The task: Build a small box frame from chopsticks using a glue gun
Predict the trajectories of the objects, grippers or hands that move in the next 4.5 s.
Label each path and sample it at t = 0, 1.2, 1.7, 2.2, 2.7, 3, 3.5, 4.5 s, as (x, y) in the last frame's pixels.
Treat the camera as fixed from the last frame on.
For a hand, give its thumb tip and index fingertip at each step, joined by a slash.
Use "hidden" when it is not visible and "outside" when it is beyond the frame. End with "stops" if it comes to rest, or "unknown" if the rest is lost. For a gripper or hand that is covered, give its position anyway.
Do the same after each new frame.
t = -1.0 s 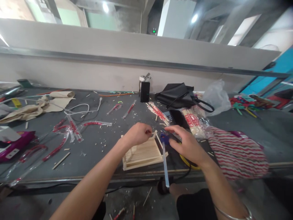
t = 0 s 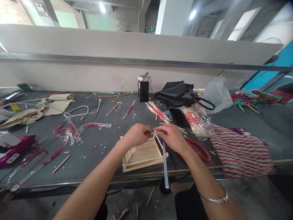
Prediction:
left hand: (148, 134)/(153, 137) (150, 133)/(152, 135) (125, 123)/(128, 128) (131, 127)/(134, 133) stops

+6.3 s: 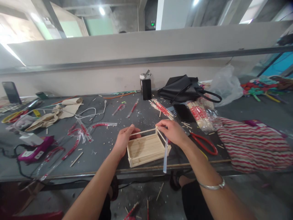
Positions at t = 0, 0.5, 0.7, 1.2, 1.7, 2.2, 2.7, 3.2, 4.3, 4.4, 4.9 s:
left hand: (135, 125)/(139, 131) (135, 125)/(139, 131) (135, 125)/(139, 131) (135, 124)/(139, 131) (125, 119)/(138, 126) (127, 119)/(138, 126) (128, 120)/(138, 127) (128, 120)/(138, 127) (143, 132)/(145, 129) (146, 133)/(149, 129) (151, 131)/(155, 132)

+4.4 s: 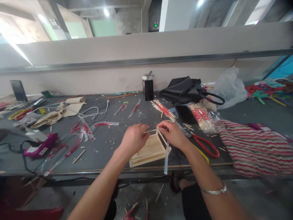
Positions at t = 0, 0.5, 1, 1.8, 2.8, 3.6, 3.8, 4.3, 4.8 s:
left hand: (148, 133)/(151, 129) (152, 131)/(156, 132) (153, 131)/(157, 131) (153, 131)/(157, 132) (153, 131)/(156, 129) (148, 131)/(153, 135) stops

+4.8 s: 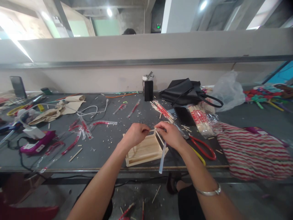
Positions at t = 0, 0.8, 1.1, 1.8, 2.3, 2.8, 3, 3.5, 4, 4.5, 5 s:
left hand: (146, 131)/(152, 133) (147, 131)/(151, 134) (147, 131)/(152, 134) (148, 131)/(150, 132) (128, 120)/(132, 126) (124, 118)/(136, 125) (125, 117)/(137, 125) (130, 118)/(138, 129) stops

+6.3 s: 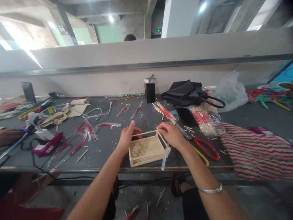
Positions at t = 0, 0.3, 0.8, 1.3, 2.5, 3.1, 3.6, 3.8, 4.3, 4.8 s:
blue hot glue gun: (168, 146) (168, 146) (168, 146) (168, 146) (168, 146) (168, 146) (168, 146) (168, 146) (175, 142) (206, 138)
left hand: (134, 121)/(141, 132) (134, 121)/(141, 132) (135, 121)/(141, 132) (135, 121)/(141, 132) (135, 121)/(141, 132) (126, 119)/(136, 130) (124, 130)/(127, 133) (121, 133)/(124, 133) (124, 141)/(123, 137) (130, 145)/(129, 143)
right hand: (159, 130)/(156, 130) (159, 130)/(157, 130) (159, 130)/(157, 130) (159, 130)/(157, 130) (159, 130)/(157, 130) (162, 129)/(157, 123) (182, 128)/(175, 125) (185, 135)/(178, 128) (179, 145)/(176, 138) (201, 143)/(201, 133)

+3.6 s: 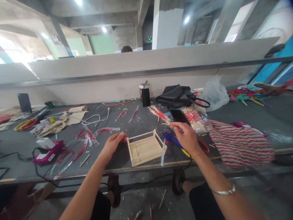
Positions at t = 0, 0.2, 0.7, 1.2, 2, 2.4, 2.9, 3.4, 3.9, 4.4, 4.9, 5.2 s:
wooden chopstick box frame: (146, 149) (146, 149) (146, 149) (149, 151) (150, 152) (147, 152) (142, 148) (139, 147) (146, 165) (166, 169) (153, 168) (151, 168)
blue hot glue gun: (170, 137) (170, 137) (171, 140) (194, 134) (172, 138) (178, 133) stops
left hand: (124, 133)/(127, 136) (121, 136)/(124, 136) (124, 143)/(124, 140) (131, 147)/(130, 146) (135, 149)/(131, 151) (130, 147)/(129, 150) (123, 139)/(121, 142) (125, 141)/(129, 137) (130, 150)/(130, 141) (148, 155)/(149, 148) (130, 158)/(127, 153) (129, 162)/(127, 157)
right hand: (175, 128)/(169, 125) (179, 134)/(172, 128) (175, 143)/(172, 137) (192, 139)/(192, 131) (176, 140)/(169, 135) (178, 146)/(173, 139) (171, 142)/(162, 141) (162, 136)/(153, 137) (170, 134)/(163, 131) (213, 127)/(210, 140) (199, 150)/(195, 155) (213, 150)/(207, 147)

